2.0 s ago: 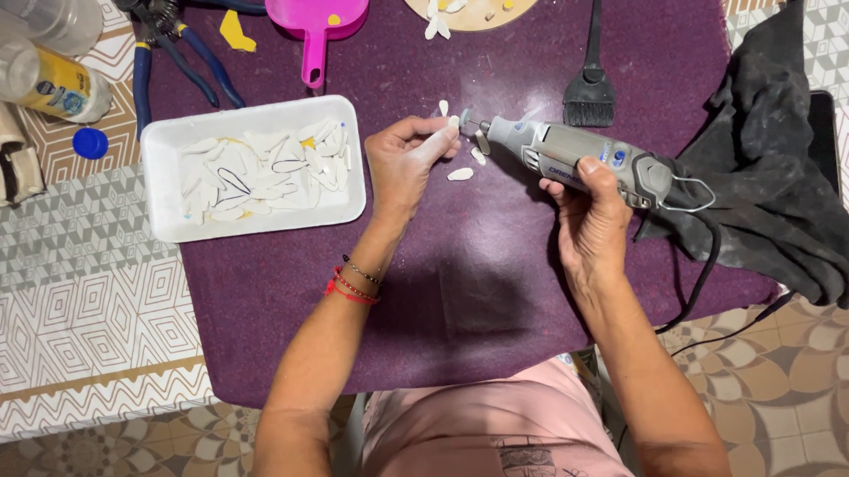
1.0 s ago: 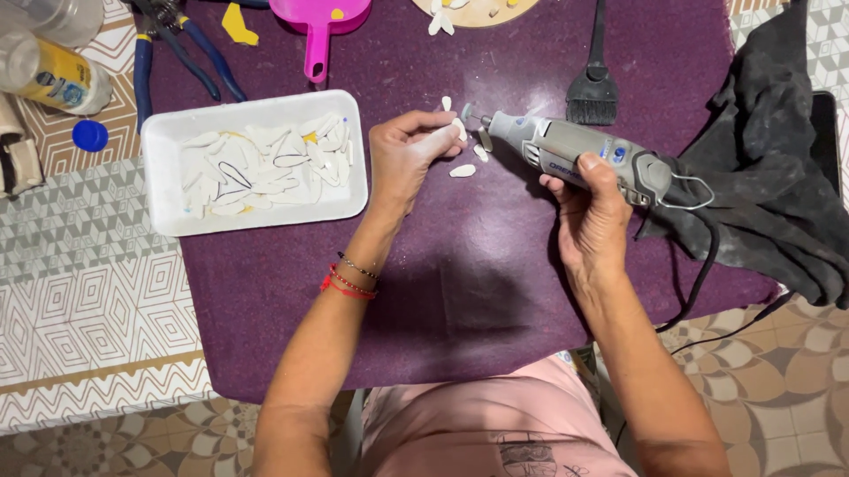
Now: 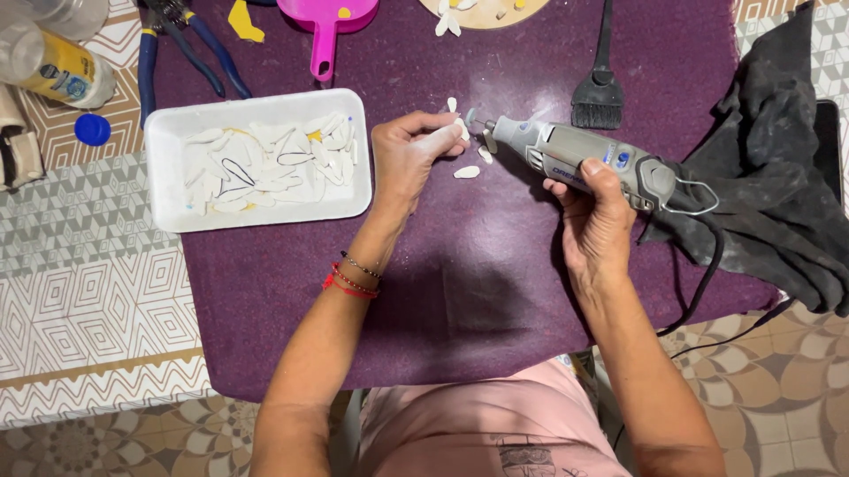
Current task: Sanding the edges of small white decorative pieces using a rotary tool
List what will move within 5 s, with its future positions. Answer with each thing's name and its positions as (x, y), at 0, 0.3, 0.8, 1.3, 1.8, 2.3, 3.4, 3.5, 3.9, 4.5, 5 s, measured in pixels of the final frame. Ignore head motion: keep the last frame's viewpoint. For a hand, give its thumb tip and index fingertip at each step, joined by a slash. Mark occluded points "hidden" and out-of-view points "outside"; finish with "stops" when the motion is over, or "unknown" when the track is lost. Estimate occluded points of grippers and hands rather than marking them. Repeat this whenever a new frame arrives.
small white petal-shaped piece: (462, 129) (461, 128) (461, 127) (459, 125) (461, 126) (459, 125) (456, 120) (457, 118) (452, 116) (456, 114) (450, 98)
left hand: (462, 130)/(456, 113) (460, 129)/(454, 112) (459, 128)/(454, 111) (458, 126)/(452, 109) (460, 128)/(455, 113) (457, 128)/(451, 115) (454, 124)/(448, 110) (455, 122)/(448, 106) (457, 123)/(450, 104) (463, 126)/(450, 112) (462, 125)/(446, 91)
right hand: (585, 163)/(584, 163) (583, 160)/(582, 160) (583, 163)/(582, 164) (585, 163)/(584, 165) (594, 159)/(591, 158) (590, 160)/(588, 164) (588, 160)/(587, 162) (594, 157)/(594, 159) (610, 154)/(605, 156) stops

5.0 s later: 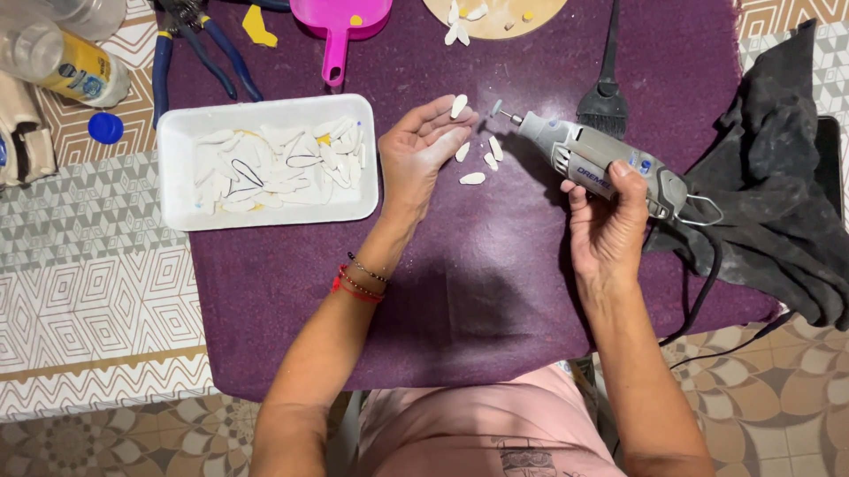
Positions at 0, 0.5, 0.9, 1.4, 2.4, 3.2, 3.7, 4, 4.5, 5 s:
gray rotary tool: (602, 160) (598, 157) (601, 159) (615, 156) (608, 159) (602, 165) (604, 165) (606, 169) (602, 171) (583, 171)
small white petal-shaped piece: (459, 105) (365, 100) hidden hidden hidden hidden hidden hidden hidden hidden
small white petal-shaped piece: (463, 151) (463, 151) (463, 151) (463, 151) (466, 139) (451, 125) (460, 126) (455, 132) (459, 137) (457, 141)
left hand: (470, 132)/(454, 98) (369, 115)/(355, 84) (427, 139)/(436, 124) (414, 152)/(446, 139) (464, 147)/(468, 123) (458, 128)/(451, 113) (464, 138)/(456, 111) (463, 138)/(455, 127) (459, 147)/(456, 132) (461, 147)/(453, 138)
right hand: (615, 161)/(608, 160) (611, 162)/(612, 157) (614, 163)/(614, 155) (629, 162)/(626, 156) (619, 159)/(617, 158) (606, 169)/(603, 173) (607, 171)/(600, 173) (617, 168)/(607, 170) (610, 173)/(600, 174) (580, 182)/(578, 183)

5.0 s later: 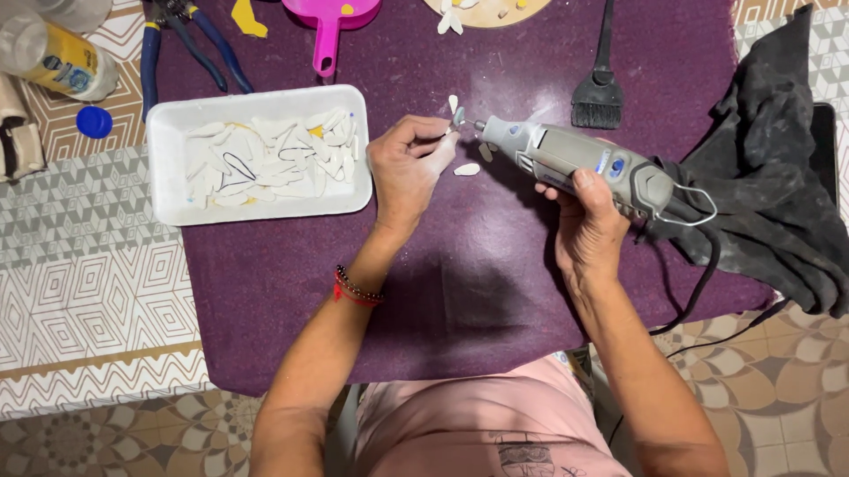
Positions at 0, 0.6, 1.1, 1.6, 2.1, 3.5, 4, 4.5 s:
right hand: (573, 172)/(572, 173) (582, 160)/(577, 167) (585, 160)/(580, 167) (576, 167)/(574, 173) (573, 163)/(572, 171) (585, 160)/(581, 165) stops

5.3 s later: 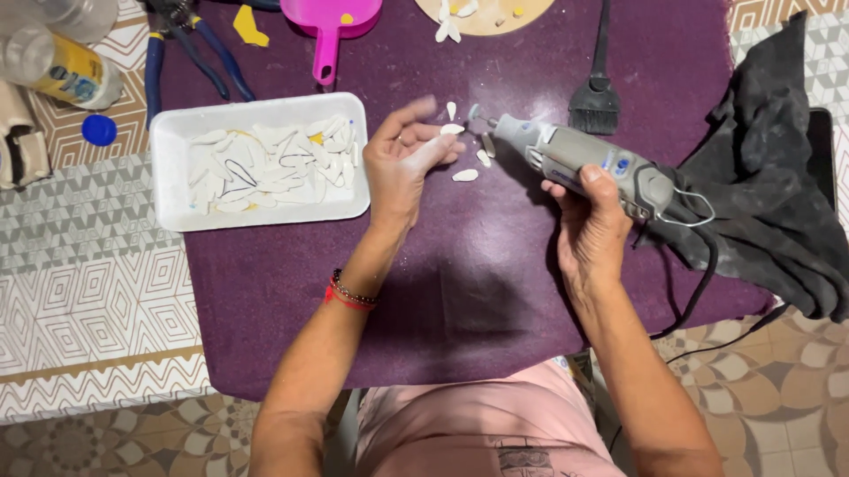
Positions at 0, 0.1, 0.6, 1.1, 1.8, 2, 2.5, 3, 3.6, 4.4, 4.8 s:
gray rotary tool: (584, 159) (589, 159) (586, 161) (585, 162) (576, 164) (575, 163) (575, 165) (574, 165) (573, 166) (581, 166) (567, 167)
left hand: (453, 138)/(435, 103) (445, 134)/(435, 106) (452, 143)/(449, 125) (457, 140)/(450, 127) (462, 144)/(453, 135) (462, 145)/(454, 135) (461, 147)/(454, 137) (460, 146)/(453, 139) (458, 147)/(453, 141) (457, 141)/(447, 129) (453, 142)/(447, 133)
right hand: (584, 165)/(582, 170) (592, 163)/(588, 165) (590, 162)/(586, 165) (584, 168)/(582, 169) (573, 170)/(571, 177) (572, 172)/(571, 180) (574, 172)/(570, 179) (574, 175)/(570, 181) (574, 167)/(572, 174) (585, 166)/(579, 174) (563, 176)/(568, 174)

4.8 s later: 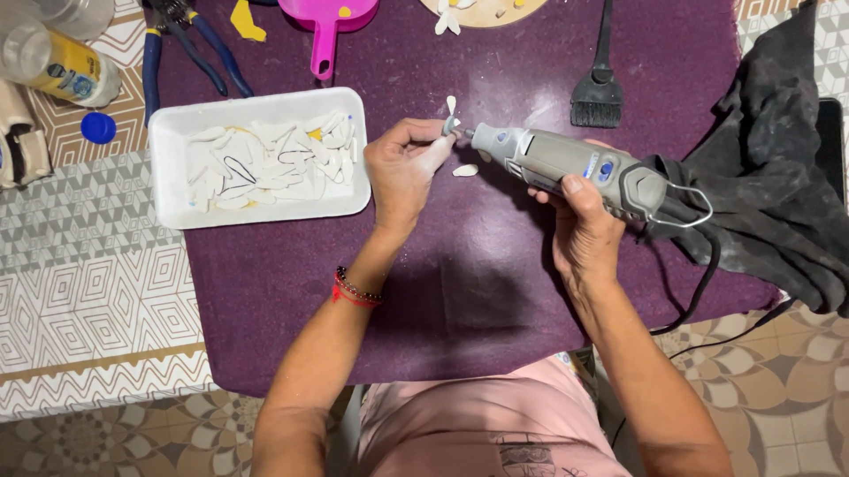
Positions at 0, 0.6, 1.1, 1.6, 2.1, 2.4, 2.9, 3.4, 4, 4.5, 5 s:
gray rotary tool: (568, 162) (571, 161) (575, 160) (568, 161) (572, 159) (573, 159) (570, 159) (575, 158) (587, 156) (580, 157) (576, 159)
left hand: (452, 137)/(445, 128) (454, 137)/(445, 134) (455, 136)/(445, 131) (454, 138)/(445, 134) (453, 137)/(445, 135) (452, 135)/(443, 132) (452, 137)/(444, 135) (454, 136)/(445, 133) (450, 136)/(431, 105) (448, 132)/(441, 115) (449, 135)/(444, 117)
right hand: (563, 171)/(569, 168) (569, 164)/(572, 169) (576, 157)/(571, 172) (571, 162)/(569, 172) (571, 164)/(573, 173) (574, 165)/(571, 176) (568, 162)/(569, 170) (574, 167)/(576, 172) (588, 162)/(583, 168) (583, 160)/(580, 162) (578, 163)/(579, 166)

